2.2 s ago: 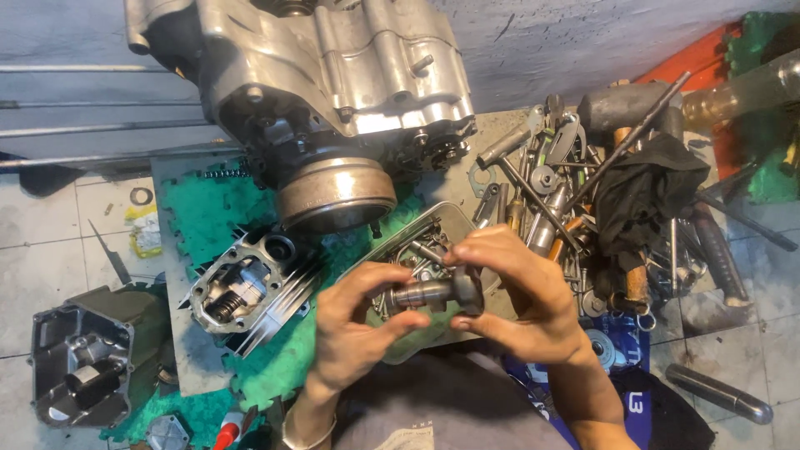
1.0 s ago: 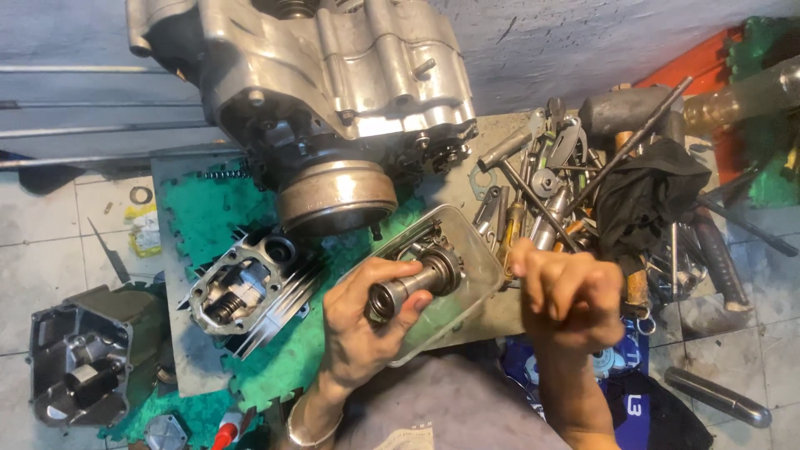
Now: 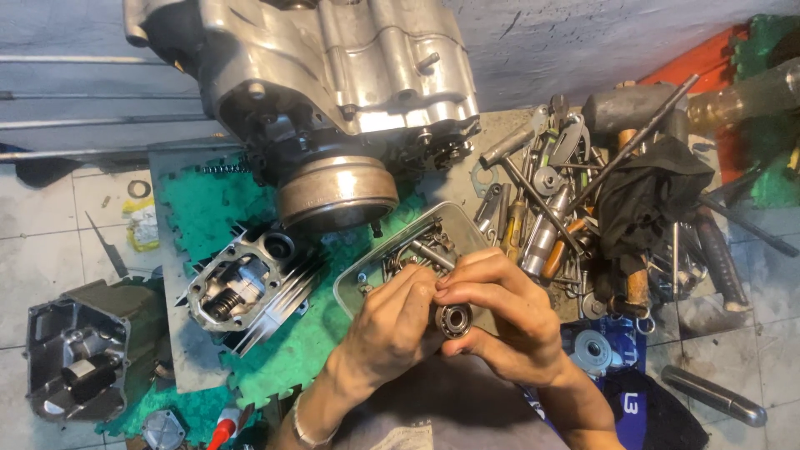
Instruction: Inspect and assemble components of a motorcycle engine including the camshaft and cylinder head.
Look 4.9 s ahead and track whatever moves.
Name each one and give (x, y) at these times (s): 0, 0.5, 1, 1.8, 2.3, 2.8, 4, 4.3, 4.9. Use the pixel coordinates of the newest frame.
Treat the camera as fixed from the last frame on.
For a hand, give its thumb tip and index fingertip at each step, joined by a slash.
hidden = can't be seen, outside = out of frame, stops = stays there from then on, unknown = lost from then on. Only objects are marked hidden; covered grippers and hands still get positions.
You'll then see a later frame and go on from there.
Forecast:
steel camshaft with bearings: (452, 318) (428, 302) (429, 301) (368, 270) (441, 260) hidden (424, 300) (436, 302) (512, 349)
black rag: (650, 198) (650, 198) (650, 198) (642, 199) (578, 270) (494, 333) (470, 342) (458, 345) (509, 296)
left hand: (433, 316)/(435, 288) (412, 297)/(392, 288) (411, 295)/(392, 290) (400, 279)/(400, 257) (435, 280)/(450, 256) (472, 333)/(469, 317) (430, 334)/(455, 262) (416, 351)/(417, 309) (510, 344)/(479, 333)
right hand: (446, 354)/(448, 294) (452, 318)/(457, 274) (452, 314)/(457, 269) (663, 185)/(683, 157) (627, 261)/(620, 246) (517, 295)/(522, 264) (471, 306)/(436, 290) (428, 344)/(451, 296) (520, 369)/(486, 317)

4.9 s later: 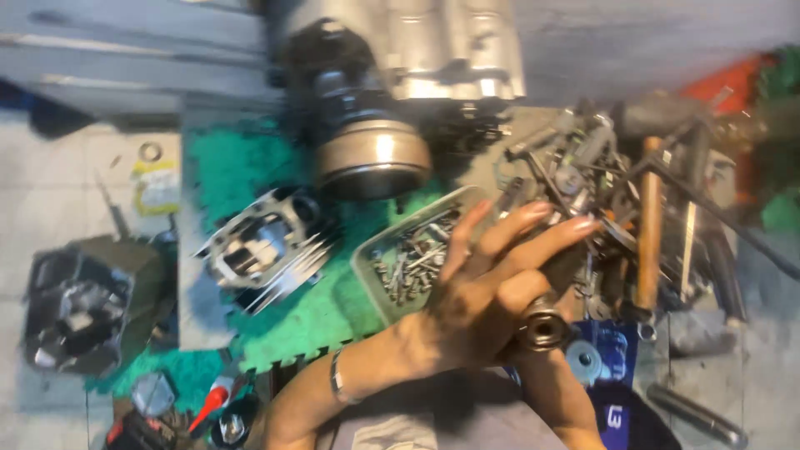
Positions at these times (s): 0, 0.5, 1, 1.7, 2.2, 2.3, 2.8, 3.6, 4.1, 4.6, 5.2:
steel camshaft with bearings: (541, 328) (406, 294) (477, 244) (469, 222) (488, 228) (484, 240) (484, 240) (484, 240) (484, 240) (484, 240) hidden
black rag: (556, 269) (589, 306) (718, 226) (685, 249) stops
round clear tub of engine parts: hidden hidden hidden hidden hidden hidden hidden hidden (590, 383) (632, 390) (485, 284)
left hand: (566, 303)/(536, 289) (507, 294)/(480, 278) (542, 246)/(519, 220) (502, 236)/(514, 201) (438, 280)/(427, 268) (465, 293)/(463, 286) (567, 393)/(561, 376) (537, 386)/(531, 387) (593, 423)/(593, 411) (592, 413)/(576, 299) (477, 343)/(407, 221)
right hand: (563, 336)/(532, 285) (622, 310)/(615, 287) (792, 256)/(799, 222) (509, 236)/(519, 202) (543, 237)/(555, 226) (569, 281)/(577, 278) (545, 373)/(544, 370) (561, 311)/(556, 307) (606, 412)/(599, 405) (702, 410)/(708, 376) (481, 311)/(511, 221)

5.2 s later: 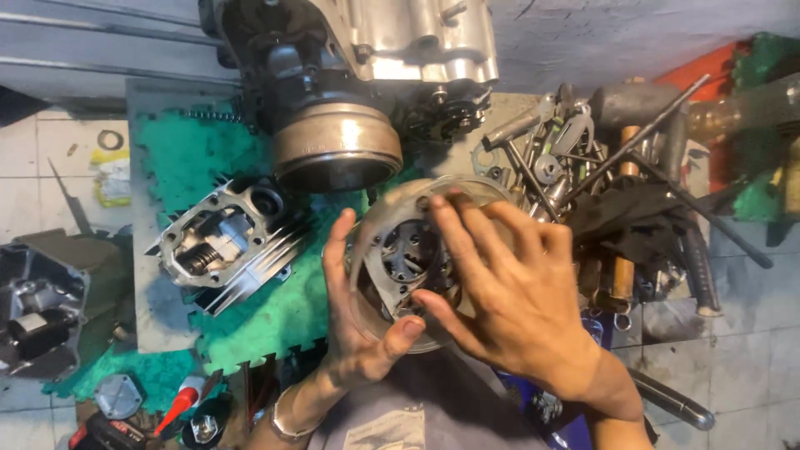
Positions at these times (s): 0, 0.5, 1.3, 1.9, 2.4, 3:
round clear tub of engine parts: (425, 265) (423, 265) (433, 276) (420, 263) (420, 245) (442, 266)
silver metal head gasket: (390, 278) (433, 298) (425, 376) (420, 287) (419, 279) hidden
dark grey cylinder base gasket: (410, 250) (410, 250) (410, 347) (406, 258) (414, 270) (537, 269)
green ring gasket with small grey gasket: hidden (392, 272) (435, 315) hidden hidden hidden
left hand: (418, 321)/(351, 210) (399, 334)/(339, 219) (403, 376)/(331, 242) (363, 326)/(350, 215) (362, 305)/(348, 202) (376, 314)/(368, 210)
right hand: (425, 291)/(439, 201) (467, 299)/(461, 253) (494, 408)/(472, 368) (451, 270)/(450, 223) (478, 283)/(472, 255) (526, 279)/(535, 246)

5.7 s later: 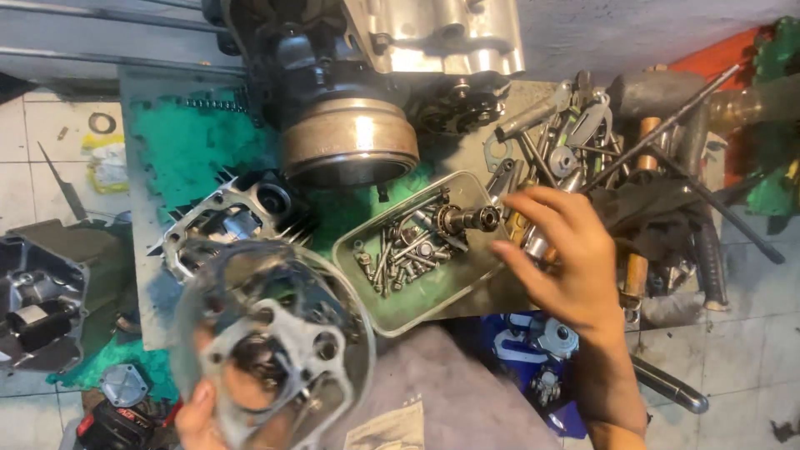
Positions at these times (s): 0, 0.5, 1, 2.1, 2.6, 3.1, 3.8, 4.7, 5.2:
steel camshaft with bearings: (468, 220) (491, 227) (343, 418) (481, 208) stops
rectangular plastic tub of bolts: (419, 252) (419, 252) (419, 252) (419, 252) (433, 239) (730, 348) (549, 345) hidden hidden
round clear tub of engine parts: hidden hidden (306, 358) hidden hidden (388, 322) (481, 228) (467, 221) (467, 221)
silver metal head gasket: hidden hidden (291, 373) hidden hidden (372, 349) (454, 246) (444, 249) (489, 289)
right hand: (498, 243)/(511, 204) (496, 246)/(523, 220) (398, 435)/(388, 418) (458, 357)/(420, 275) (490, 219)/(485, 176) (736, 390)/(768, 366) (527, 352)/(527, 345) (515, 333)/(520, 337) (549, 281)/(567, 242)

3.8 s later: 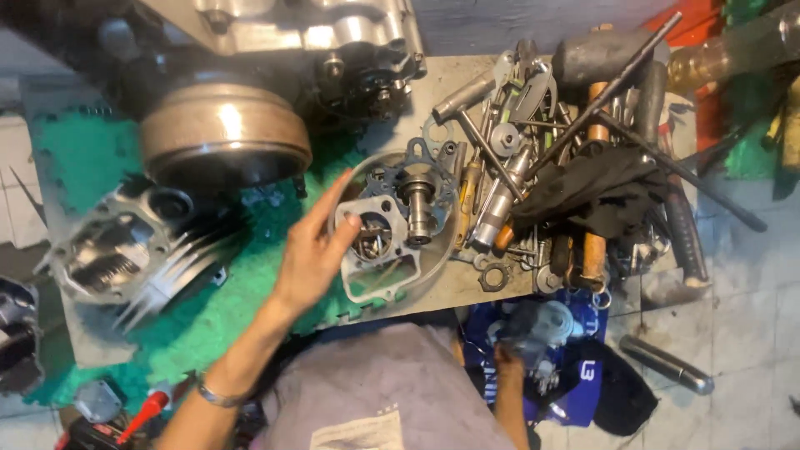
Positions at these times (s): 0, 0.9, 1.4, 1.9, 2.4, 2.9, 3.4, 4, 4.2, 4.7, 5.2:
silver metal head gasket: (375, 247) (361, 253) (399, 294) (371, 334) (376, 298) (395, 188) outside (487, 67) (531, 142) (522, 156) (514, 152)
left hand: (361, 221)/(347, 170) (343, 285)/(341, 290) (317, 297)/(311, 291) (303, 318)/(296, 318) (327, 323)/(333, 313) (305, 285)/(312, 261) (306, 302)/(313, 292) (323, 287)/(322, 274) (358, 271)/(349, 245) (363, 230)/(356, 209) (405, 215)/(389, 229)
right hand: (512, 340)/(512, 333) (498, 321)/(504, 325) (468, 281)/(484, 236) (404, 294)/(395, 267) (408, 319)/(398, 318) (433, 215)/(429, 224) outside (548, 99)/(542, 118) (561, 173)/(557, 178) (473, 192)/(492, 165) (437, 177)/(439, 161)

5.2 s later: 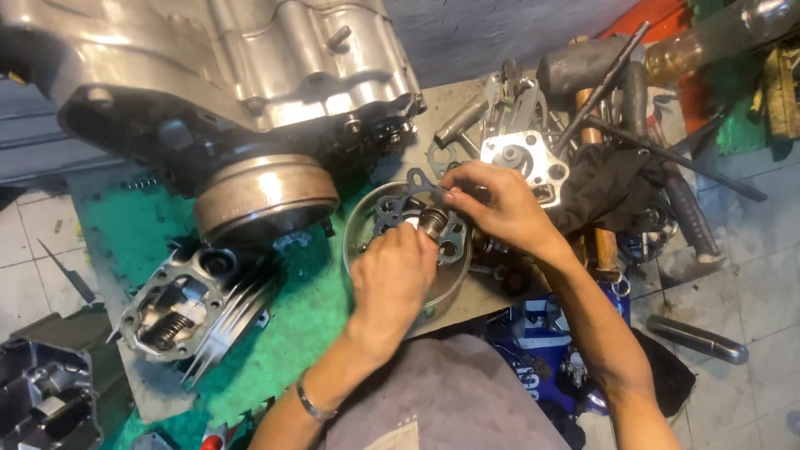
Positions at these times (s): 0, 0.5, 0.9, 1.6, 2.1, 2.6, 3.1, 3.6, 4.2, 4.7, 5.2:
steel camshaft with bearings: (428, 228) (366, 257) (337, 295) (346, 297) (353, 286) (360, 288) (392, 270) (399, 282) (372, 316) (393, 324) (418, 301)
dark grey cylinder base gasket: (419, 209) (458, 201) (512, 180) stops
green ring gasket with small grey gasket: hidden (399, 243) (399, 243) (410, 245) (446, 242) (536, 166) (518, 179) stops
left hand: (424, 233)/(411, 247) (330, 254)/(341, 253) (297, 294)/(317, 298) (309, 297)/(327, 301) (316, 285)/(335, 291) (328, 286)/(340, 290) (357, 263)/(371, 272) (394, 315)/(361, 266) (380, 321)/(355, 308) (384, 326)/(383, 296) (414, 319)/(403, 290)
right hand: (447, 196)/(448, 181) (521, 185)/(520, 173) (535, 186)/(540, 180) (451, 258)/(423, 234) (472, 231)/(462, 217) (562, 144)/(571, 135) (425, 294)/(413, 230) (427, 298)/(410, 254) (436, 306)/(429, 277) (435, 275)/(458, 226) (432, 311)/(424, 276)

